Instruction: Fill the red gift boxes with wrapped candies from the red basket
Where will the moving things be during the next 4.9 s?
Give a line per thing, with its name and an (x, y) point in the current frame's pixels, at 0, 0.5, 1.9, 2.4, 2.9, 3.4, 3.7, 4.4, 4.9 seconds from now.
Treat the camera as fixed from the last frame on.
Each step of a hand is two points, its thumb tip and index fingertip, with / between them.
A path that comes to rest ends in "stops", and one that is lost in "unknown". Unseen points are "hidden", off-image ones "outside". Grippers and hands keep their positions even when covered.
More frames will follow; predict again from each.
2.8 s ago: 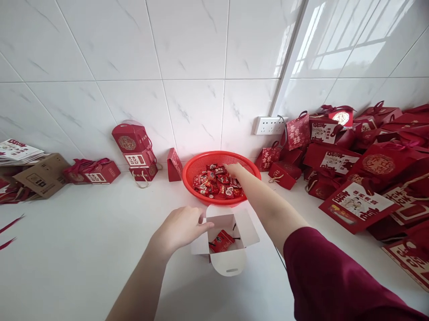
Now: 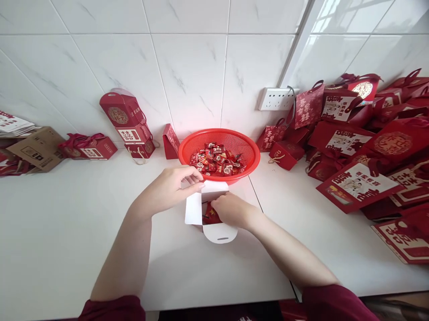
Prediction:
red gift box with rounded flaps and red cord handles: (216, 213) (216, 213) (217, 214) (217, 213) (215, 218) (212, 222) (211, 223) (212, 220) (212, 228)
red candy packet with gold characters: (211, 214) (210, 227) stops
left hand: (203, 184)/(202, 185) (180, 202)/(191, 201) (205, 235)/(199, 218) (197, 219)/(207, 214) (201, 224)/(200, 229) (201, 221)/(202, 201) (204, 222)/(211, 211) (181, 207)/(189, 203) (192, 221)/(209, 223)
right hand: (223, 208)/(220, 218) (252, 182)/(247, 182) (235, 245)/(236, 219) (231, 235)/(233, 220) (228, 214)/(236, 190) (229, 214)/(227, 192) (223, 224)/(216, 208) (231, 208)/(232, 188) (232, 203)/(225, 199)

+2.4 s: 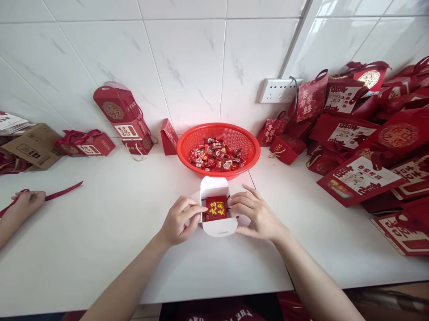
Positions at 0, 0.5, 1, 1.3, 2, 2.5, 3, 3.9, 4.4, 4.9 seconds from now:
red gift box with rounded flaps and red cord handles: (217, 210) (214, 214) (211, 218) (211, 219) (211, 216) (211, 224) (207, 224) (209, 219) (212, 210) (212, 208)
left hand: (196, 215)/(206, 210) (201, 220)/(199, 225) (200, 217)/(201, 197) (203, 218)/(210, 208) (180, 204)/(188, 199) (191, 217)/(208, 219) (191, 205)/(200, 198) (188, 202)/(190, 185) (206, 226)/(186, 182) (205, 219)/(190, 183)
right hand: (231, 230)/(232, 216) (227, 210)/(235, 186) (228, 210)/(226, 188) (222, 220)/(215, 204) (231, 204)/(231, 184) (232, 198)/(224, 195) (226, 213)/(215, 197) (220, 233)/(218, 195) (219, 225)/(226, 185) (216, 226)/(230, 182)

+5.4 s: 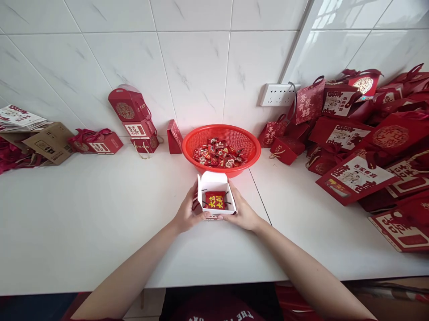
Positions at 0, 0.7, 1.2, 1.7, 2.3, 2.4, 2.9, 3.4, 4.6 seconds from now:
red gift box with rounded flaps and red cord handles: (216, 200) (214, 201) (210, 204) (213, 205) (212, 208) (212, 208) (213, 208) (214, 206) (209, 209)
left hand: (211, 212)/(201, 179) (210, 215)/(199, 180) (185, 197)/(198, 182) (206, 206)/(194, 183) (209, 208)/(196, 180) (210, 208)/(198, 180) (211, 210)/(206, 182) (212, 212)/(201, 181) (188, 202)/(198, 181)
right hand: (218, 218)/(229, 178) (236, 210)/(234, 180) (223, 212)/(225, 186) (225, 205)/(234, 177) (225, 205)/(234, 177) (225, 205)/(234, 177) (225, 205)/(233, 178) (225, 204)/(233, 178) (230, 213)/(218, 220)

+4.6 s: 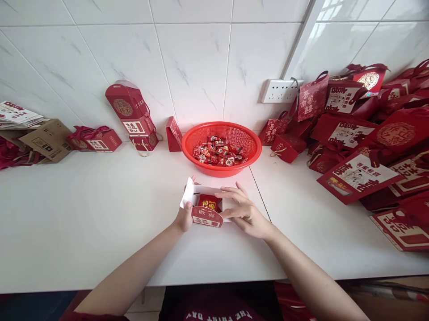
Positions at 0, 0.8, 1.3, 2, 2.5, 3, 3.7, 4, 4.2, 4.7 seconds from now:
red gift box with rounded flaps and red cord handles: (208, 208) (211, 207) (213, 205) (216, 211) (218, 212) (218, 208) (215, 204) stops
left hand: (186, 201)/(197, 179) (202, 217)/(193, 178) (213, 227)/(198, 182) (218, 232)/(208, 186) (218, 232)/(219, 200) (218, 227)/(217, 198) (214, 223)/(212, 192) (207, 218)/(212, 195) (199, 201)/(208, 193) (202, 197)/(199, 175)
right hand: (229, 212)/(217, 219) (218, 231)/(205, 220) (225, 214)/(215, 210) (223, 191)/(220, 197) (220, 190)/(217, 197) (250, 176)/(245, 174) (224, 236)/(217, 198) (221, 232)/(214, 203) (222, 223)/(215, 209) (221, 203)/(226, 180)

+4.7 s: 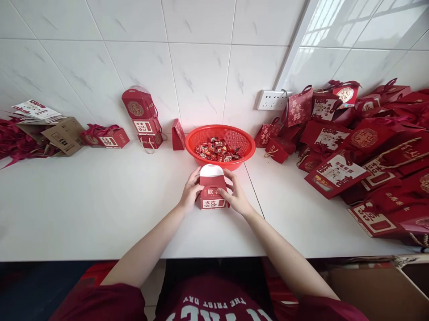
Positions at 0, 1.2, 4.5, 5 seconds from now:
red gift box with rounded flaps and red cord handles: (212, 191) (131, 153) (151, 136) (151, 136)
left hand: (203, 186)/(200, 168) (140, 160)/(131, 154) unknown
right hand: (219, 189)/(223, 171) (219, 192)/(216, 183) (279, 143)/(282, 141) (275, 150)/(277, 150)

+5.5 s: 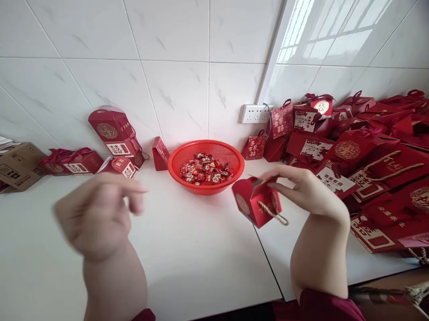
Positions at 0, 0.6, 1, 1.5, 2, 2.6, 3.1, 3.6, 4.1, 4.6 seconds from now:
small red gift box with gold rope handle: (257, 202) (209, 219) (211, 214) (213, 216) (216, 216) (217, 218) (216, 217) (218, 225) (222, 229) (225, 232)
left hand: (108, 186)/(137, 187) (204, 226)/(214, 205) (195, 214)/(201, 222) (200, 224)/(203, 224) (224, 229)/(205, 219) (217, 233)/(200, 231) (210, 236)/(202, 236) (203, 237)/(200, 237) (207, 240)/(201, 240) (207, 242)/(199, 240)
right hand: (270, 184)/(261, 179) (228, 203)/(223, 212) (226, 219)/(227, 219) (228, 224)/(215, 220) (224, 217)/(224, 217) (230, 207)/(242, 215) (227, 214)/(234, 222) (226, 214)/(236, 224) (224, 228)/(222, 238) (224, 207)/(227, 211)

